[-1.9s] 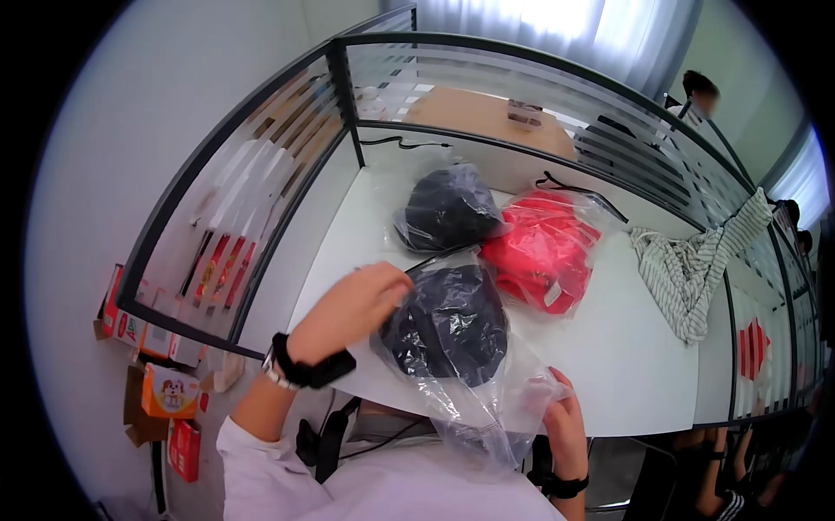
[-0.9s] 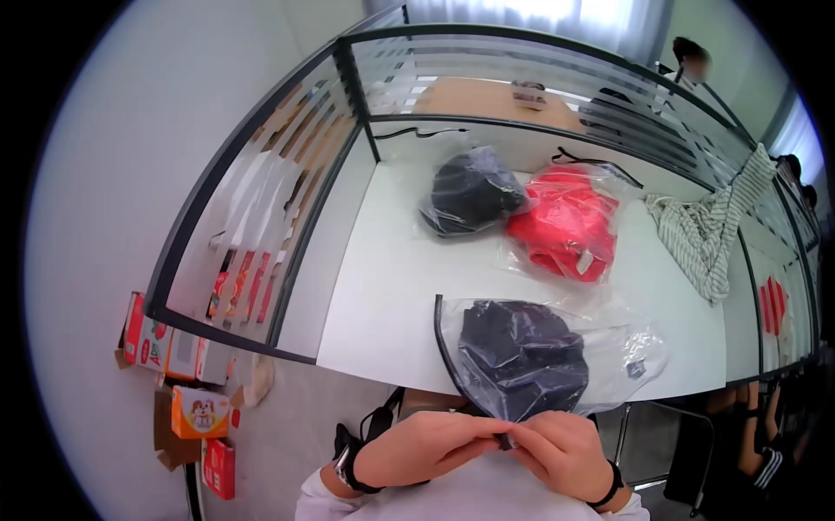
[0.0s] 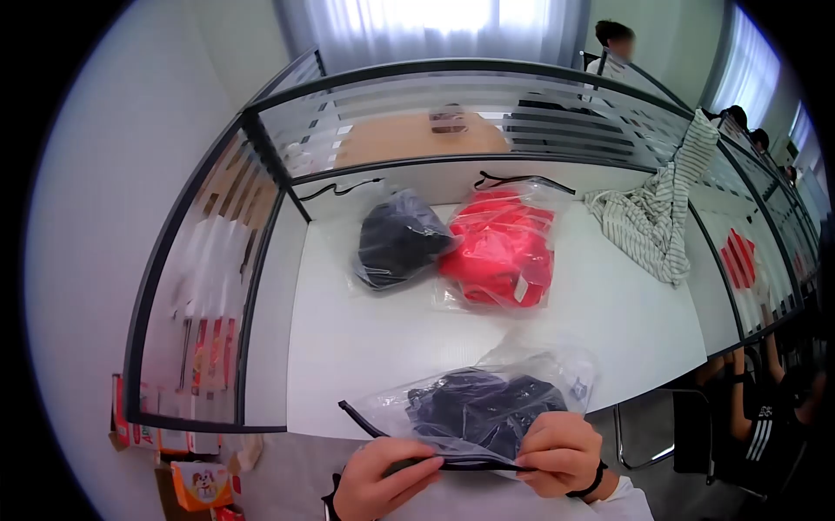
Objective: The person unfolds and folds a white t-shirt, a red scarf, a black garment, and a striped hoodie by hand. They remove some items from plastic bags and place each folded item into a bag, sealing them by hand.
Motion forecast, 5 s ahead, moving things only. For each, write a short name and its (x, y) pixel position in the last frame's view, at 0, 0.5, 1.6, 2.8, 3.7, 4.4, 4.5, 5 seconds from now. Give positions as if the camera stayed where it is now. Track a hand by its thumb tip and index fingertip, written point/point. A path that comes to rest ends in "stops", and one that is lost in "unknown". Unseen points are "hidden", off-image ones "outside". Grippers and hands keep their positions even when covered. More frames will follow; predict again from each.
clear plastic zip bag: (483, 410) (482, 415) (792, 237) hidden hidden hidden hidden hidden
black zip-up jacket: (485, 412) (491, 423) (355, 352) (460, 366) (470, 363) (468, 341) (468, 341) (485, 340)
left hand: (435, 471)/(437, 458) (434, 456)/(457, 422) (368, 394)/(351, 381) (370, 370)/(375, 354) (326, 396)/(331, 389) (329, 345)/(325, 323) (393, 390)/(402, 378) (452, 383)/(454, 372)
right hand: (504, 469)/(518, 460) (571, 363)/(562, 340) (788, 283)/(774, 264) (558, 343)/(552, 325) (644, 310)/(641, 306) (622, 303)/(619, 292) (556, 364)/(552, 348) (477, 424)/(490, 380)

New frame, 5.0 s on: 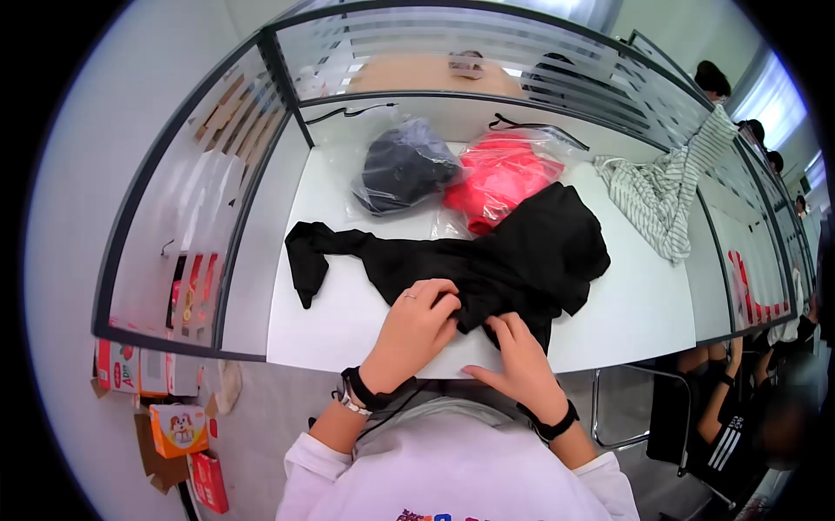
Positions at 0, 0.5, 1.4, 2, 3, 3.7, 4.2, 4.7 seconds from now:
black zip-up jacket: (489, 271) (479, 471) (446, 451) (442, 486) (457, 504) (448, 511) hidden (455, 443)
left hand: (450, 313)/(454, 300) (444, 501)/(417, 500) (366, 448)/(391, 416) (330, 481)/(346, 483) unknown
right hand: (470, 364)/(489, 317) (520, 461)/(508, 452) (534, 448)/(517, 434) (562, 478)/(558, 468) unknown

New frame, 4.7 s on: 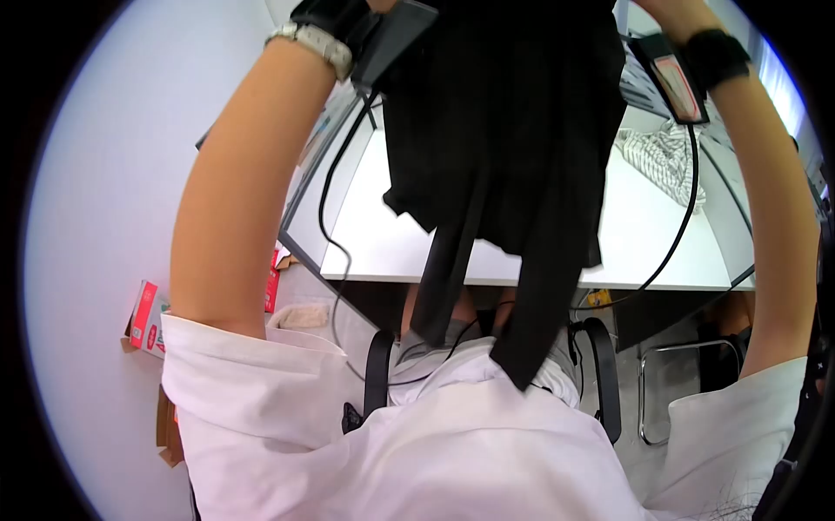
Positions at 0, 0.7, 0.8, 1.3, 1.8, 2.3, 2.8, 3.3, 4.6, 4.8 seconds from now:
black zip-up jacket: (489, 209) (476, 247) (468, 250) (481, 286) (493, 291) (509, 369) hidden hidden hidden hidden

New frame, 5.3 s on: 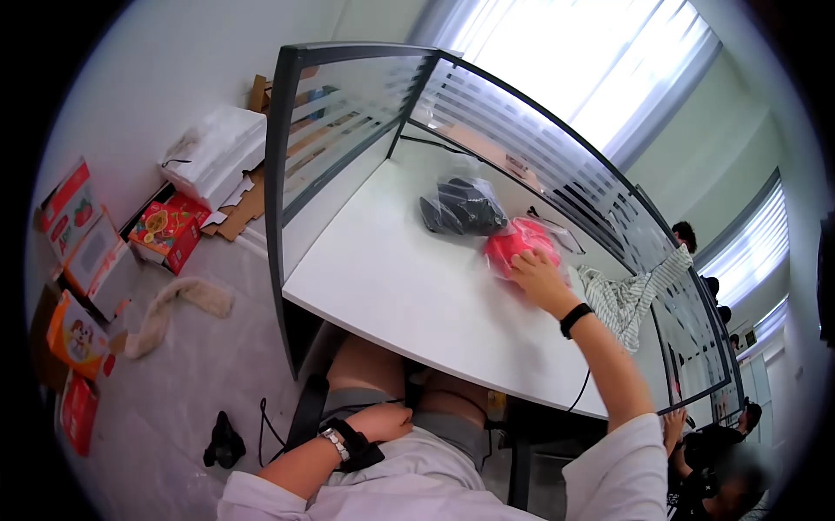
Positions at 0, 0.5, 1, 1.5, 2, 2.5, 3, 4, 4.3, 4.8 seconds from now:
clear plastic zip bag: (527, 249) (679, 271) (693, 151) (704, 279) hidden hidden hidden hidden hidden hidden
red patterned scarf: (523, 249) (647, 287) (518, 368) (518, 368) (517, 367) (493, 383) (443, 448) (446, 475) (447, 477) (450, 471)
left hand: (413, 423)/(404, 420) (413, 421)/(406, 418) (426, 415)/(420, 406) (415, 422)/(410, 415) (414, 420)/(408, 414) (435, 403)/(436, 400) (423, 416)/(424, 423) outside/(466, 511) outside/(469, 520) outside/(477, 499)
right hand: (532, 267)/(527, 261) (735, 193)/(734, 200) (768, 152)/(760, 135) (728, 305)/(733, 292) (577, 329)/(569, 328) (534, 401)/(541, 376) (500, 460)/(477, 454) (508, 450)/(504, 464) (493, 433)/(495, 440) (497, 442)/(490, 430)

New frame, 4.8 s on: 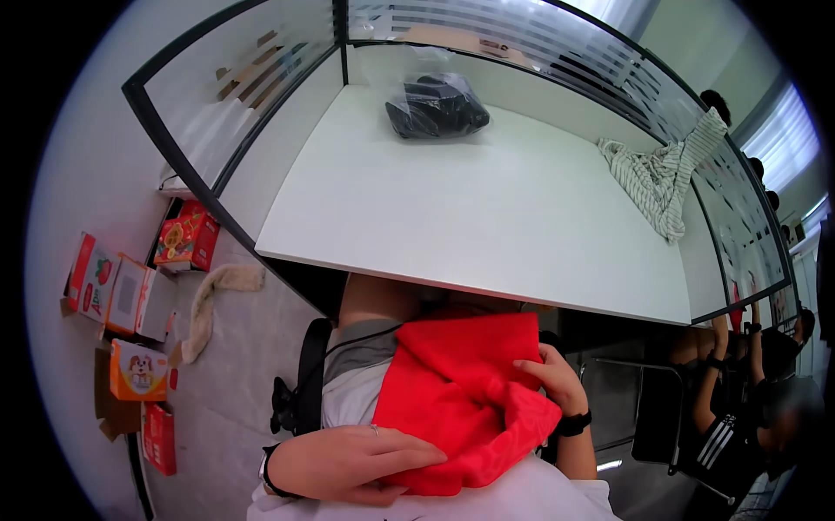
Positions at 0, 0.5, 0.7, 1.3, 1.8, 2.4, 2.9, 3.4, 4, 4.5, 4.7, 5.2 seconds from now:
red patterned scarf: (465, 401) (481, 395) (517, 375) (538, 397) (545, 398) (530, 389) (509, 442) (479, 410) (476, 316) (561, 27) (505, 215) (478, 236)
left hand: (408, 496)/(445, 451) (371, 428)/(401, 419) (375, 385)/(383, 368) (235, 300)/(241, 282) (317, 406)/(312, 305) (263, 446)/(268, 444) (459, 481)/(468, 457) (442, 392)/(421, 377) (383, 353)/(398, 205) unknown
right hand: (515, 362)/(509, 348) (562, 373)/(546, 367) (636, 333)/(620, 319) (749, 361)/(780, 324) (744, 366)/(772, 342) (764, 373)/(775, 346) (549, 476)/(513, 391) (521, 469)/(499, 383) (718, 328)/(708, 331) unknown

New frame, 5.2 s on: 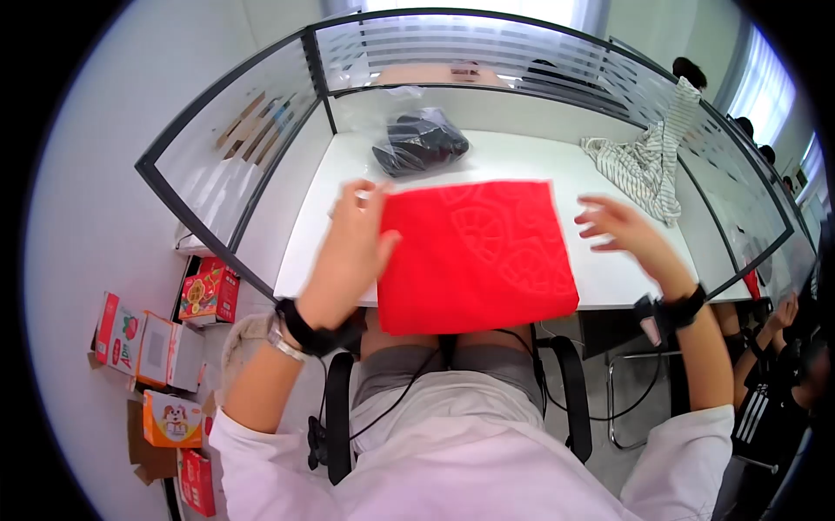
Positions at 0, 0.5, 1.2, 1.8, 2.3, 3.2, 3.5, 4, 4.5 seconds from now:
red patterned scarf: (475, 257) (464, 275) (746, 205) (744, 234) stops
clear plastic zip bag: (415, 135) (415, 135) (415, 135) (408, 132) (398, 154) (479, 131) (509, 137) (510, 195) (498, 213)
dark bundled garment: (420, 145) (420, 145) (420, 145) (418, 139) (427, 155) (482, 125) (499, 131) (510, 182) (497, 196)
left hand: (400, 237)/(397, 198) (411, 303)/(404, 268) (426, 320)/(430, 316) (413, 164)/(415, 145) (438, 139)/(435, 135) (463, 169)/(475, 155) (483, 205)/(496, 194) (402, 198)/(411, 200) (447, 134)/(448, 148)
right hand: (587, 226)/(581, 199) (548, 273)/(524, 255) (658, 201)/(657, 197) (471, 189)/(471, 189) (513, 143)/(493, 154) (504, 196)/(502, 172) (506, 207)/(509, 191) (620, 297)/(619, 289) (563, 177)/(559, 188)

